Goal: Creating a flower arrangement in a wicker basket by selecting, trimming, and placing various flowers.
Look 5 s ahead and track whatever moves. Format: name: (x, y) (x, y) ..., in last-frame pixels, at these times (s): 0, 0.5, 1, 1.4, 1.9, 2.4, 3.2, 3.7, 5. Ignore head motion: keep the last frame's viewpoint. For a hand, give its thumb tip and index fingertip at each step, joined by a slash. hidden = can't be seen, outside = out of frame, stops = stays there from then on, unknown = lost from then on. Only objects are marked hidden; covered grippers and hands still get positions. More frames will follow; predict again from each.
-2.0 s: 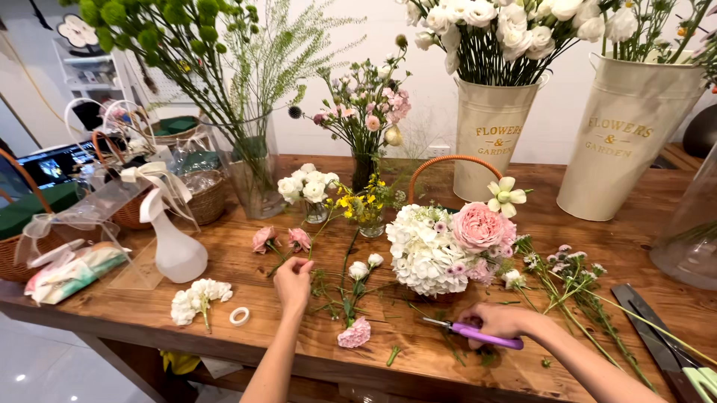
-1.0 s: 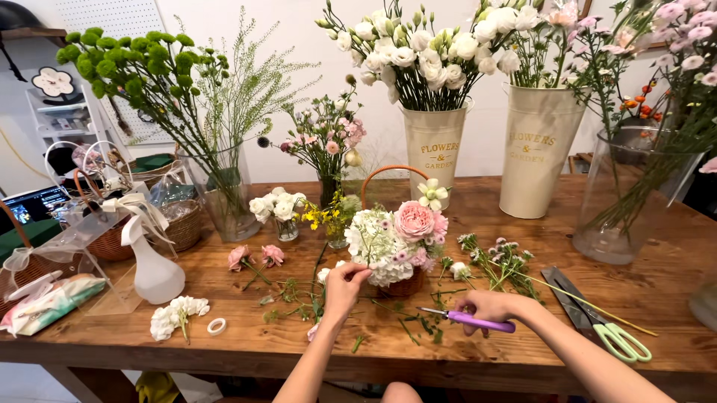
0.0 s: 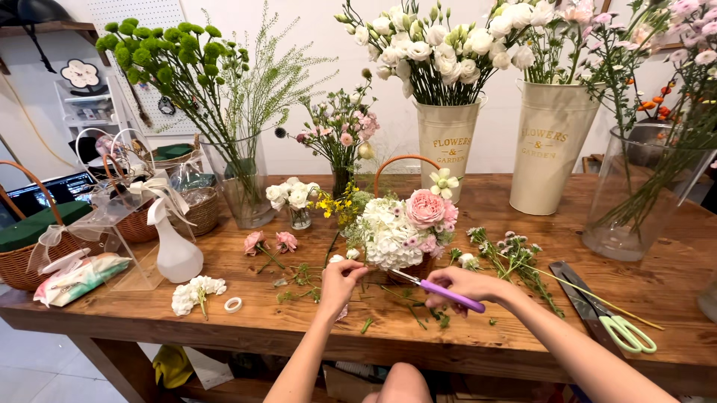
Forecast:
purple-handled scissors: (439, 291) (404, 293) (435, 310) (422, 309) (388, 308) (393, 304) (398, 303) (396, 308) (545, 281)
long green lacy sprig: (358, 237) (336, 243) (313, 264) (319, 266) (316, 272) (313, 279) stops
short green lace-flower sprig: hidden hidden hidden hidden (372, 201) (372, 201) (377, 191) (309, 158) (537, 255)
left hand: (367, 271)/(366, 264) (342, 277)/(341, 273) (321, 286)/(321, 289) (316, 278)/(316, 277) (348, 191)/(351, 187) (360, 206)/(364, 207) (377, 204)/(376, 198) (323, 166)/(326, 166) (520, 276)/(513, 275)
right hand: (427, 308)/(427, 298) (386, 304)/(392, 301) (419, 325)/(428, 319) (410, 320)/(410, 318) (378, 311)/(380, 305) (381, 307)/(384, 313) (384, 300)/(385, 306) (390, 320)/(387, 313) (521, 278)/(532, 266)

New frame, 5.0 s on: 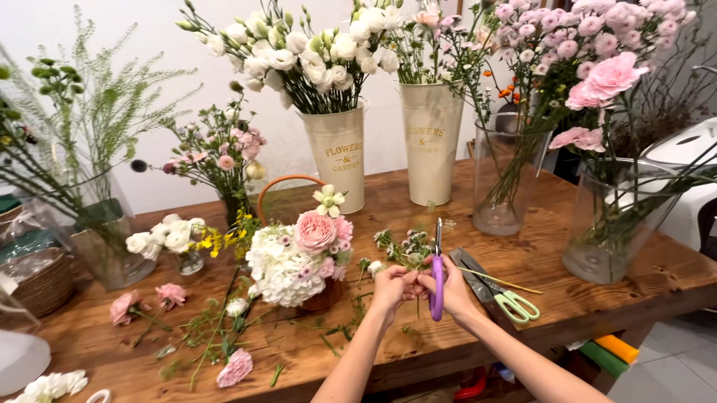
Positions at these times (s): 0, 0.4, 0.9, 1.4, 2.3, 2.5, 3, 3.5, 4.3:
purple-handled scissors: (437, 274) (446, 266) (437, 264) (418, 285) (405, 286) (422, 293) (417, 316) (416, 315) (402, 329)
short green lace-flower sprig: (426, 252) (414, 243) (419, 237) (402, 250) (383, 245) (352, 254) (358, 253) (356, 252) (293, 199)
left hand: (418, 272)/(413, 271) (403, 258)/(396, 259) (391, 274)/(391, 273) (386, 256)/(389, 253) (390, 283)/(388, 278) (362, 272)/(361, 270) (367, 270)/(368, 277) (367, 273)/(370, 278) (284, 204)/(291, 201)
right hand: (417, 276)/(424, 261) (425, 268)/(432, 255) (418, 272)/(422, 257) (400, 295)/(402, 281) (383, 287)/(389, 272) (403, 274)/(403, 289) (406, 281)/(400, 326) (401, 291)/(400, 328) (396, 320)/(389, 303)

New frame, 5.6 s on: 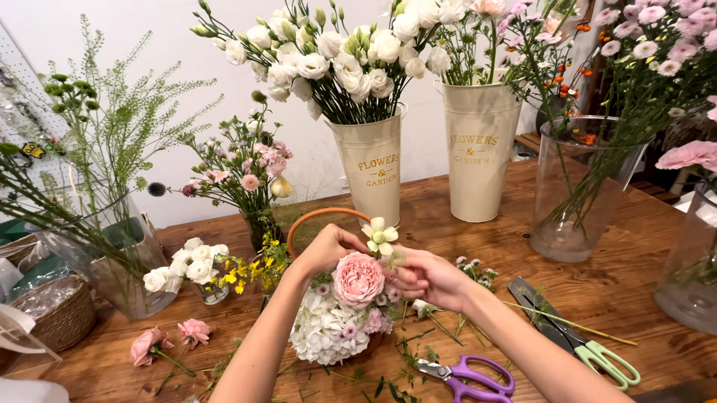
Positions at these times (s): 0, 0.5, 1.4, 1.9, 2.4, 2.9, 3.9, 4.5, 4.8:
short green lace-flower sprig: (392, 260) (391, 262) (400, 276) (397, 274) (400, 263) (401, 261) (407, 267) stops
left hand: (361, 257)/(372, 251) (360, 268)/(361, 268) (358, 268)/(358, 269) (361, 266)/(358, 268) (360, 265)/(357, 266) (359, 263)/(356, 267) (309, 249)/(312, 245) (258, 340)/(263, 335) (246, 359)/(252, 355)
right hand: (397, 264)/(379, 250) (399, 265)/(380, 249) (398, 261)/(386, 263) (396, 259)/(385, 266) (406, 243)/(395, 245) (408, 239)/(396, 253) (429, 261)/(422, 275) (419, 348)/(414, 348) (417, 363)/(411, 360)

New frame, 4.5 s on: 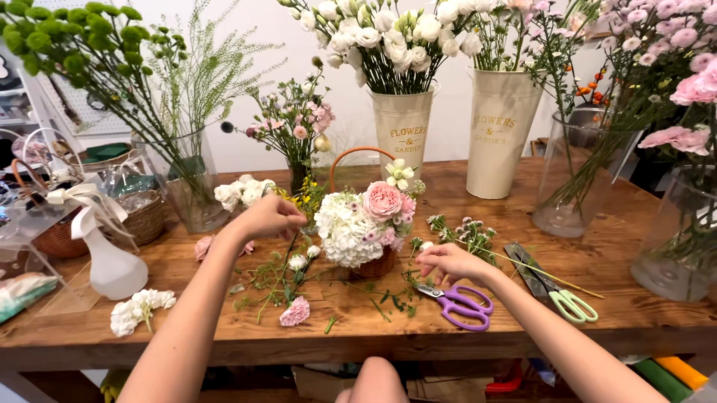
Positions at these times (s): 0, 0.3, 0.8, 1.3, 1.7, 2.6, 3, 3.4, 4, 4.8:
left hand: (303, 224)/(305, 226) (294, 233)/(297, 236) (285, 232)/(289, 231) (309, 234)/(311, 230) (296, 234)/(297, 231) (300, 244)/(302, 244) (309, 252)/(311, 252) (284, 276)/(287, 273) (292, 284)/(293, 282) (350, 322)/(347, 320)
right hand: (419, 258)/(416, 263) (416, 267)/(412, 270) (401, 271)/(398, 274) (415, 270)/(412, 272) (406, 274)/(403, 272) (377, 279)/(403, 259) (383, 276)/(396, 252) (394, 290)/(393, 291) (423, 278)/(421, 274) (448, 295)/(448, 290)

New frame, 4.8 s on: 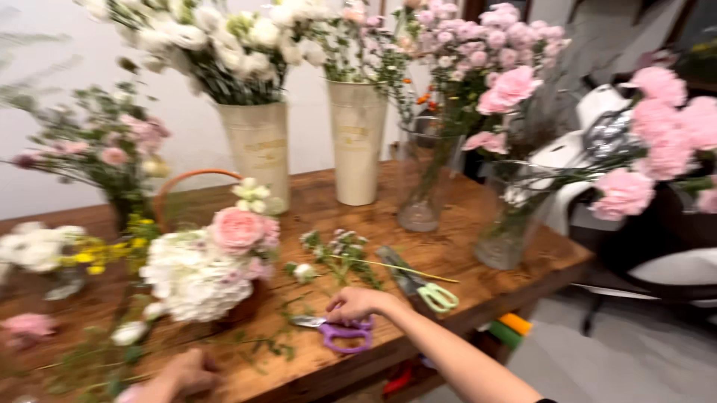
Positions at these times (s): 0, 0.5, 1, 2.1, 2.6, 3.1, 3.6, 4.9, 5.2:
small white daisy stem: (317, 247) (317, 247) (317, 247) (317, 247) (322, 247) (298, 195) (273, 195) (284, 198) (284, 199)
left hand: (220, 383)/(216, 382) (228, 369)/(220, 369) (224, 372)/(211, 360) (232, 360)/(235, 355) (224, 368)/(233, 358) (229, 381)/(227, 372) (231, 369)/(221, 369) stops
right hand: (327, 319)/(327, 312) (343, 331)/(344, 316) (344, 343)/(341, 318) (349, 286)/(350, 288) (341, 279)/(341, 283) (291, 237)/(286, 237) (274, 241)/(270, 238) (278, 244)/(273, 230) (281, 238)/(274, 229)

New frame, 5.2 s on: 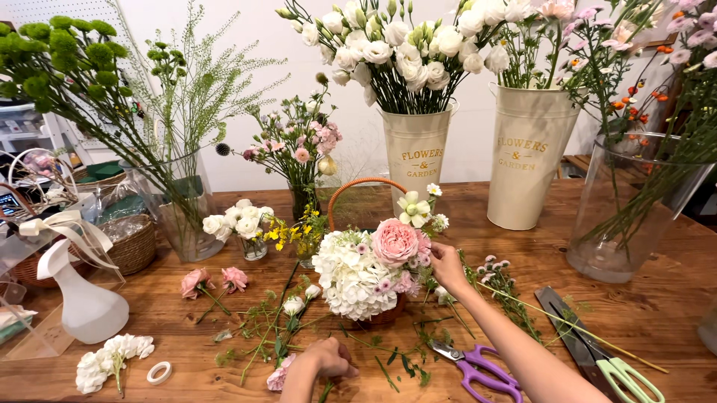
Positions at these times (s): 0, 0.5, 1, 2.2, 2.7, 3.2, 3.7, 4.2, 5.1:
wicker basket with flower arrangement: (372, 265) (372, 265) (372, 265) (366, 264) (366, 268) (355, 268) stops
small white daisy stem: (435, 213) (435, 218) (434, 218) (429, 233) (421, 235) (405, 250) (408, 230) (419, 232) (413, 249)
left hand: (358, 373)/(350, 366) (358, 374)/(351, 366) (358, 374)/(351, 366) (356, 191)/(363, 175) (364, 195)/(368, 187) stops
right hand: (423, 252)/(417, 241) (429, 264)/(421, 249) (424, 261)/(417, 252) (422, 264)/(420, 267) (415, 266)/(413, 269) (403, 282)/(398, 280) (404, 260)/(399, 256) (405, 265)/(401, 260) (406, 278)/(406, 286)

